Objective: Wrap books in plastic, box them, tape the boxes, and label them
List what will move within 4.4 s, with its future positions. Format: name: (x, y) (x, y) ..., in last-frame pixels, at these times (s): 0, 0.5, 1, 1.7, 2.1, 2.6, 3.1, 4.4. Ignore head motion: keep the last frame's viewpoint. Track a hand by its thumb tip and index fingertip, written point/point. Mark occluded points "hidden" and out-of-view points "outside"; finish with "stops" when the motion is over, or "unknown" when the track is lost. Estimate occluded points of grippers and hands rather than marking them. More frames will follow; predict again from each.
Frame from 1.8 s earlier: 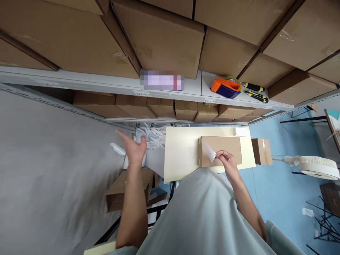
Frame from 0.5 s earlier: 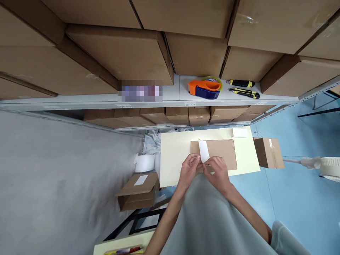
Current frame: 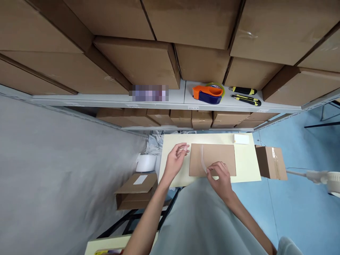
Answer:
white adhesive label: (203, 159) (192, 154) (184, 148) (194, 147) (202, 154) (217, 158) (215, 159) (214, 157)
left hand: (187, 146)/(187, 145) (153, 111)/(144, 96) (151, 103)/(148, 94) (190, 149)/(190, 153) (195, 156)/(195, 159) (210, 162)/(207, 160) (208, 162)/(207, 164) (210, 160)/(214, 151)
right hand: (210, 169)/(208, 172) (198, 161)/(197, 165) (192, 155)/(191, 159) (192, 162)/(190, 163) (208, 163)/(208, 162) (223, 162)/(223, 165) (223, 161)/(221, 163) (215, 161)/(215, 151)

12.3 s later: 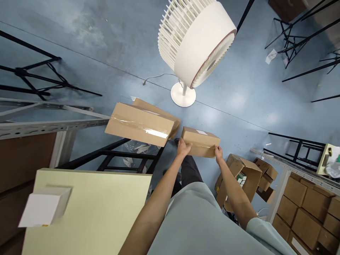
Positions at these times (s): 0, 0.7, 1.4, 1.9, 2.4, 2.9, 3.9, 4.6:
white adhesive label: (201, 132) (192, 158) hidden hidden hidden hidden hidden hidden
small sealed cardboard box: (200, 142) (167, 181) stops
left hand: (191, 144)/(181, 137) (153, 193)/(156, 194) outside outside outside outside outside unknown

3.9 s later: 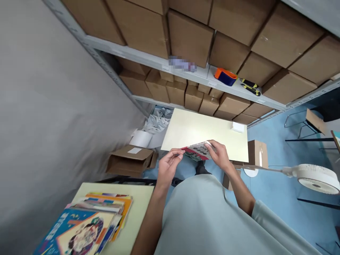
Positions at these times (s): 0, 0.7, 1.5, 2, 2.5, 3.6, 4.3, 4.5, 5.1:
pink and white paperback book: (197, 151) (222, 133) (215, 126) (210, 126) (214, 126) (214, 130) stops
left hand: (182, 154)/(183, 155) (228, 124)/(223, 127) (213, 113)/(211, 116) (209, 116)/(208, 115) (210, 113)/(204, 110) (207, 119)/(206, 121) (209, 118)/(207, 120) (207, 114)/(205, 121) (212, 117)/(210, 118)
right hand: (206, 145)/(202, 146) (239, 120)/(234, 122) (230, 110)/(225, 114) (223, 110)/(218, 114) (229, 119)/(230, 116) (234, 122)/(228, 121) stops

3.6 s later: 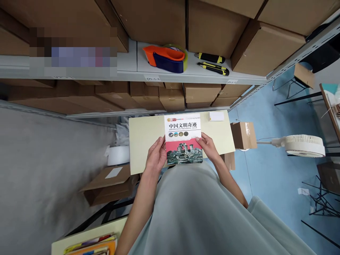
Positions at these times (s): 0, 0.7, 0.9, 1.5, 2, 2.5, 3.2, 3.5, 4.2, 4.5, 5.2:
pink and white paperback book: (183, 139) (183, 137) (181, 138) (180, 137) (179, 136) (180, 133) (176, 138) (184, 132) (185, 136) (185, 137) (181, 139)
left hand: (162, 137)/(163, 138) (163, 137)/(162, 137) (156, 133)/(159, 141) (161, 139)/(161, 140) (160, 138)/(159, 140) (160, 134)/(157, 140) (164, 137)/(169, 133) (160, 132)/(161, 128) (163, 138)/(161, 141) (162, 140)/(162, 143) (166, 139)/(164, 137)
right hand: (195, 138)/(191, 133) (195, 137)/(191, 132) (193, 137)/(190, 133) (193, 136)/(191, 132) (193, 135)/(191, 131) (192, 131)/(193, 129) (187, 134)/(191, 127) (196, 133)/(195, 130) (197, 136)/(197, 133) (198, 138)/(197, 134) (193, 138)/(192, 134)

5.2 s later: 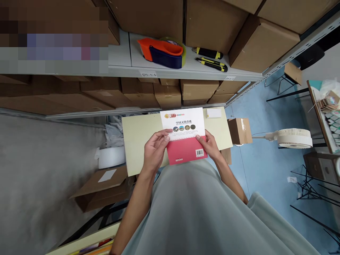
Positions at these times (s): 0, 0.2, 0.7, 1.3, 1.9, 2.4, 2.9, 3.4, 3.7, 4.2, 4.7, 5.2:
pink and white paperback book: (184, 136) (181, 136) (177, 136) (180, 136) (181, 135) (181, 135) (183, 135) (182, 138) (177, 139) (185, 134) (182, 133) (185, 125)
left hand: (170, 137)/(167, 135) (174, 137)/(165, 127) (180, 138)/(170, 129) (185, 137)/(173, 128) (185, 135)/(176, 128) (181, 135)/(173, 128) (160, 135)/(160, 138) (167, 136)/(165, 139) (172, 137)/(172, 139) (170, 139)/(172, 132) (175, 142)/(173, 134) (186, 143)/(185, 134)
right hand: (196, 135)/(194, 131) (195, 135)/(191, 131) (182, 140)/(182, 137) (183, 140)/(184, 138) (184, 138)/(185, 138) (187, 137)/(188, 138) (194, 132)/(197, 127) (180, 139)/(186, 127) (185, 134)/(180, 135) (198, 129)/(193, 130) (197, 129)/(193, 125) (180, 136)/(182, 128)

